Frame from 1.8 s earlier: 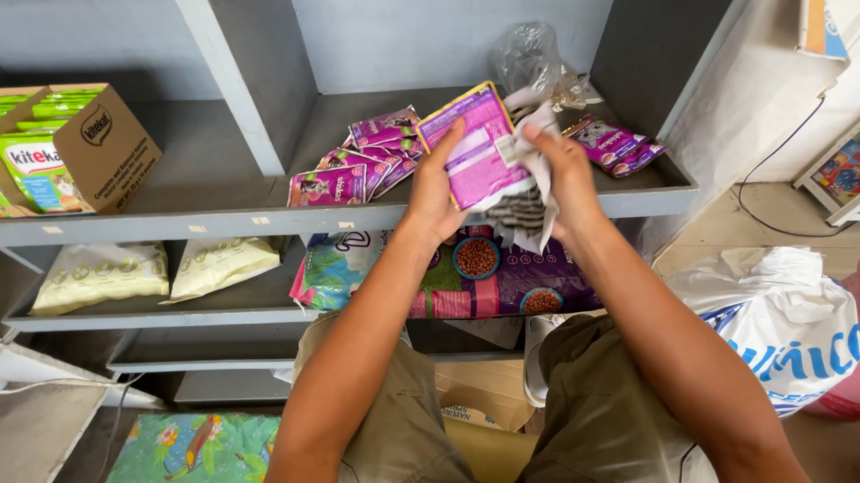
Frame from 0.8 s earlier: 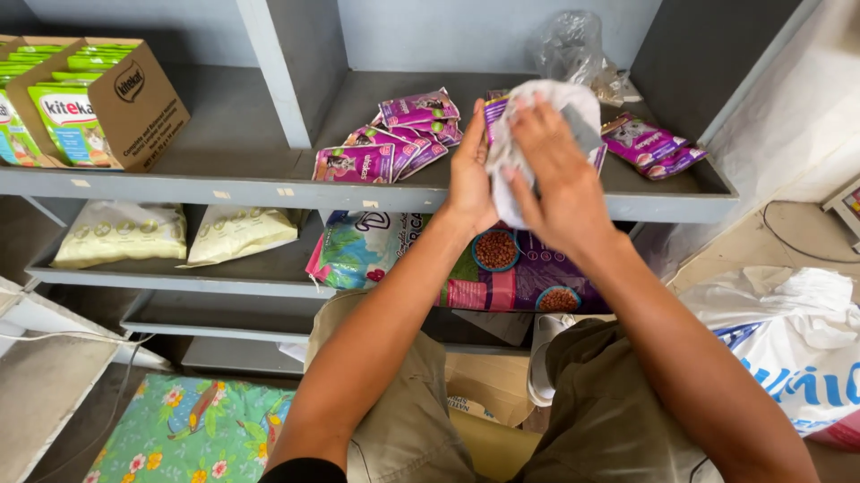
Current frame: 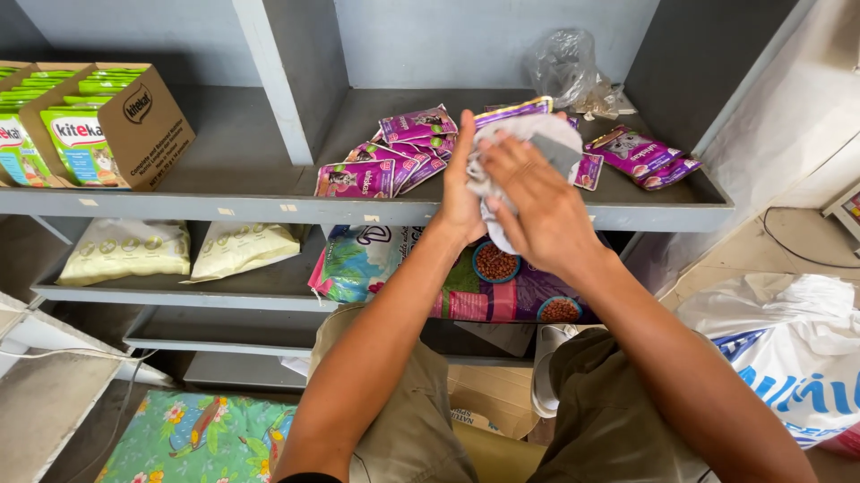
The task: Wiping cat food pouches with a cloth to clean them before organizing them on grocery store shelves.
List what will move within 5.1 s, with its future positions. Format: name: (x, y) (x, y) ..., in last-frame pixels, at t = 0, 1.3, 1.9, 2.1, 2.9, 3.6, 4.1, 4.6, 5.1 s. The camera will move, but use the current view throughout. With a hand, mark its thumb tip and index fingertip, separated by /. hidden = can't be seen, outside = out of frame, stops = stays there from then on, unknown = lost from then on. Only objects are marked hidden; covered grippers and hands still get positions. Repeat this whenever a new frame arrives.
white and grey cloth: (524, 161) (518, 164) (495, 198) (512, 186) (541, 158) (523, 164) (545, 161) (522, 173) (545, 166)
purple Whiskas cat food pouch: (508, 121) (506, 121) (455, 121) (455, 122) (490, 148) (508, 128) (496, 163) (497, 133) (498, 166)
left hand: (458, 134)/(514, 134) (467, 118)/(514, 128) (392, 107)/(448, 63) (397, 105)/(456, 60) (431, 112)/(512, 99) (469, 114)/(528, 93) (466, 124)/(531, 125) (452, 133)/(512, 140) (470, 130)/(531, 135)
right hand: (485, 197)/(482, 155) (485, 190)/(485, 146) (473, 221)/(472, 179) (492, 197)/(500, 156) (530, 211)/(526, 159) (487, 204)/(479, 166) (514, 172)/(523, 123) (490, 206)/(480, 167) (517, 170)/(515, 134)

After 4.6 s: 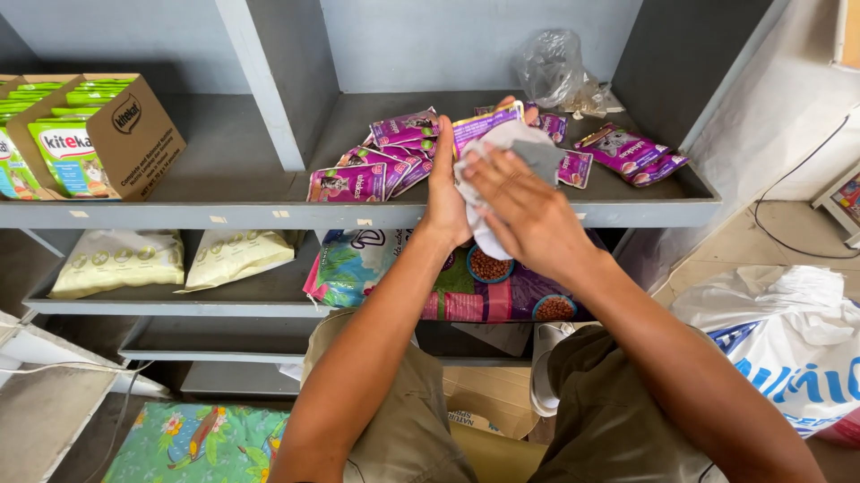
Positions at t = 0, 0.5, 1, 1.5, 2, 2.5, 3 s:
white and grey cloth: (508, 172) (531, 164) (513, 167) (546, 193) (528, 149) (515, 143) (535, 160)
purple Whiskas cat food pouch: (484, 133) (486, 166) (491, 133) (517, 134) (503, 146) (517, 117) (505, 134)
left hand: (439, 135)/(499, 139) (456, 131)/(517, 134) (448, 138)/(508, 139) (474, 130)/(448, 90) (452, 125)/(505, 121) (431, 124)/(508, 125) (501, 150)/(509, 124)
right hand: (478, 206)/(466, 167) (503, 169)/(499, 133) (481, 199)/(468, 162) (531, 167)/(534, 149) (528, 185)/(544, 113) (492, 188)/(484, 151) (516, 165)/(545, 108)

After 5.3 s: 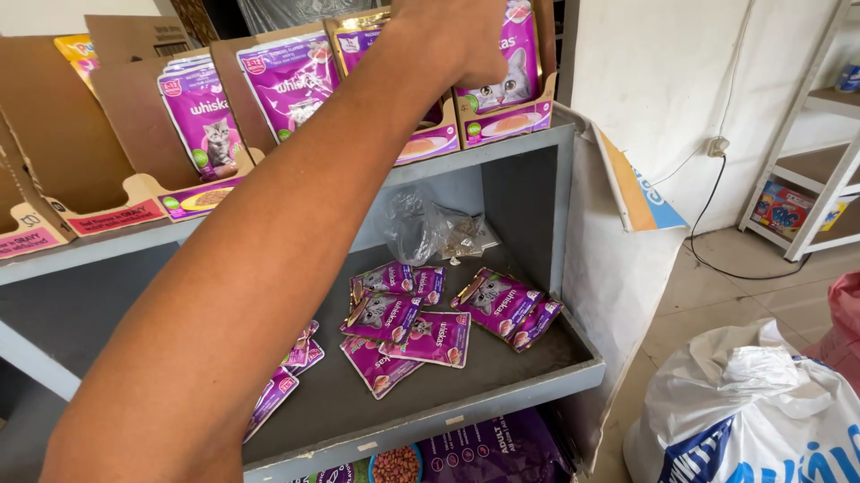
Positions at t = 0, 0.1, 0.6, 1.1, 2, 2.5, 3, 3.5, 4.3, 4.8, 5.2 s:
white and grey cloth: hidden hidden hidden outside outside (478, 394) (415, 359) (441, 303) (288, 424) (296, 417) (285, 440)
purple Whiskas cat food pouch: (382, 317) (382, 317) (382, 317) (382, 317) (413, 314) (379, 307) (361, 305) (295, 358) (299, 331) (306, 319) (319, 324)
left hand: (484, 64)/(467, 59) (499, 83)/(474, 51) (490, 95)/(456, 50) unknown

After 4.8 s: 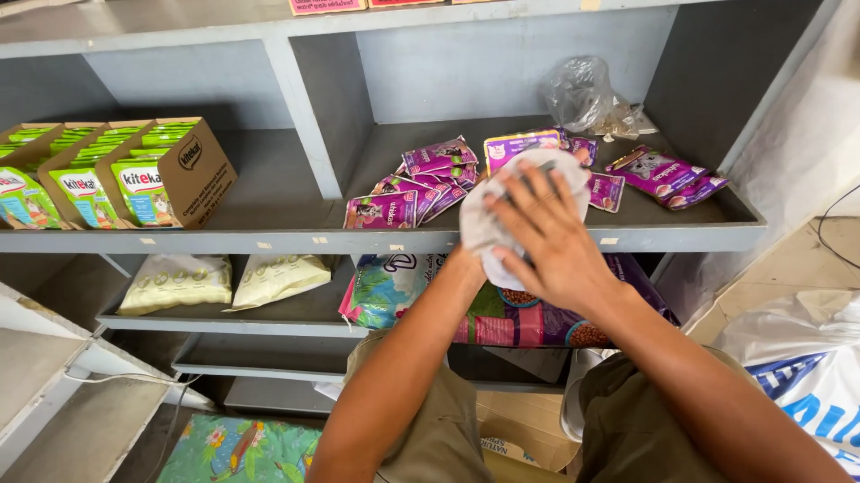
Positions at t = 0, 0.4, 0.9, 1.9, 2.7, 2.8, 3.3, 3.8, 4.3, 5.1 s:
white and grey cloth: (520, 212) (518, 220) (536, 204) (522, 206) (542, 204) (535, 207) (539, 205) (522, 214) (544, 197) (525, 214)
purple Whiskas cat food pouch: (521, 153) (524, 162) (509, 160) (512, 159) (506, 166) (500, 167) (503, 164) (508, 165) (507, 160) (500, 164)
left hand: (501, 174)/(543, 165) (499, 172)/(539, 166) (484, 171)/(532, 167) (493, 170)/(527, 172) (506, 183)/(542, 185) (503, 181)/(540, 181) (499, 179)/(537, 178) (500, 174)/(540, 173) (498, 174)/(540, 172) (490, 179)/(531, 177)
right hand: (498, 241)/(491, 191) (495, 246)/(487, 201) (515, 220)/(511, 177) (499, 245)/(489, 200) (519, 223)/(515, 176) (512, 230)/(506, 184) (516, 228)/(508, 181) (504, 243)/(493, 195) (521, 218)/(517, 167) (487, 252)/(483, 197)

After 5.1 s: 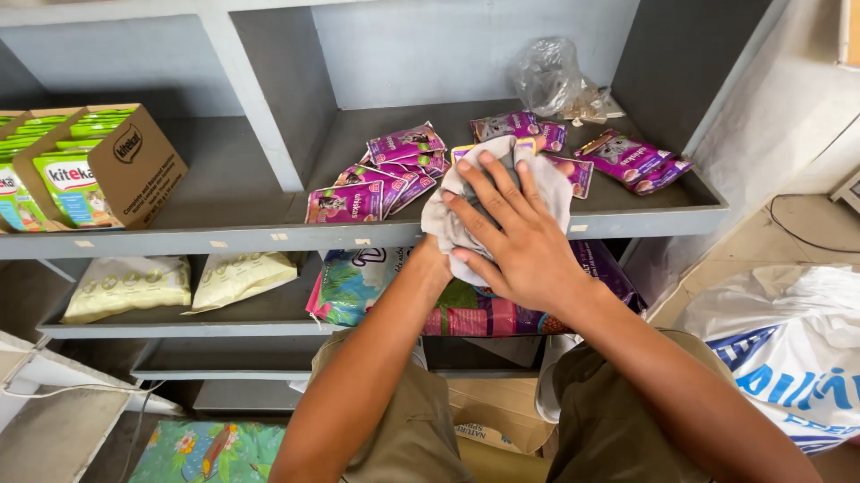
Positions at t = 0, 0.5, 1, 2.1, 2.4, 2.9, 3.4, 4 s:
white and grey cloth: (494, 204) (513, 195) (493, 216) (504, 200) (502, 207) (464, 223) (451, 235) (453, 241)
purple Whiskas cat food pouch: (470, 153) (471, 177) (478, 162) (470, 161) (474, 163) (425, 158) stops
left hand: (459, 168)/(501, 165) (458, 175)/(501, 171) (454, 170)/(498, 165) (467, 163)/(508, 166) (467, 163)/(504, 161) (355, 146)/(436, 93) (360, 141)/(426, 94) (357, 135)/(436, 91)
right hand: (457, 245)/(451, 187) (485, 215)/(482, 163) (464, 251)/(452, 204) (479, 216)/(476, 170) (476, 231)/(471, 187) (452, 250)/(442, 209) (440, 262)/(427, 220) (446, 253)/(438, 211)

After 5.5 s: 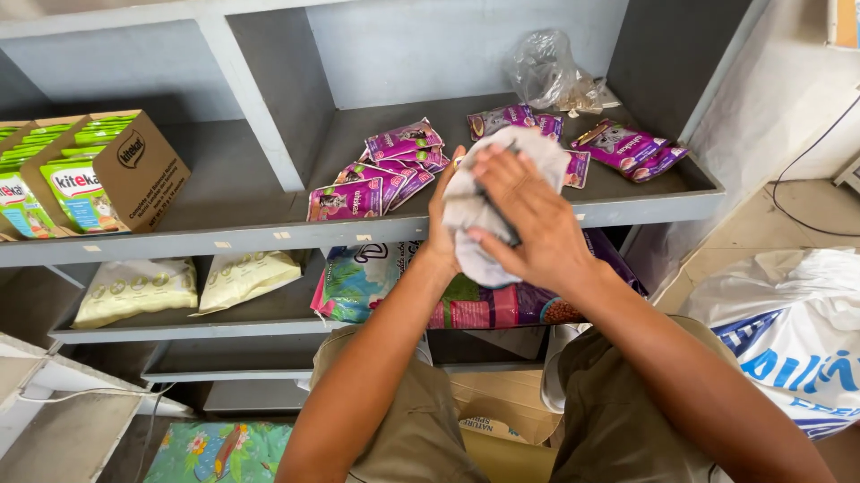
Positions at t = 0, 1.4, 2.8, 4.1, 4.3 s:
white and grey cloth: (497, 201) (516, 156) (492, 152) (489, 182) (491, 190)
purple Whiskas cat food pouch: hidden (480, 152) (466, 137) (503, 139) (496, 139)
left hand: (459, 152)/(493, 153) (476, 148)/(522, 136) (450, 132)/(506, 111) (450, 155)/(508, 132) (451, 162)/(508, 122)
right hand: (461, 238)/(464, 180) (495, 203)/(492, 155) (468, 198)/(470, 132) (464, 234)/(452, 175) (466, 236)/(456, 179)

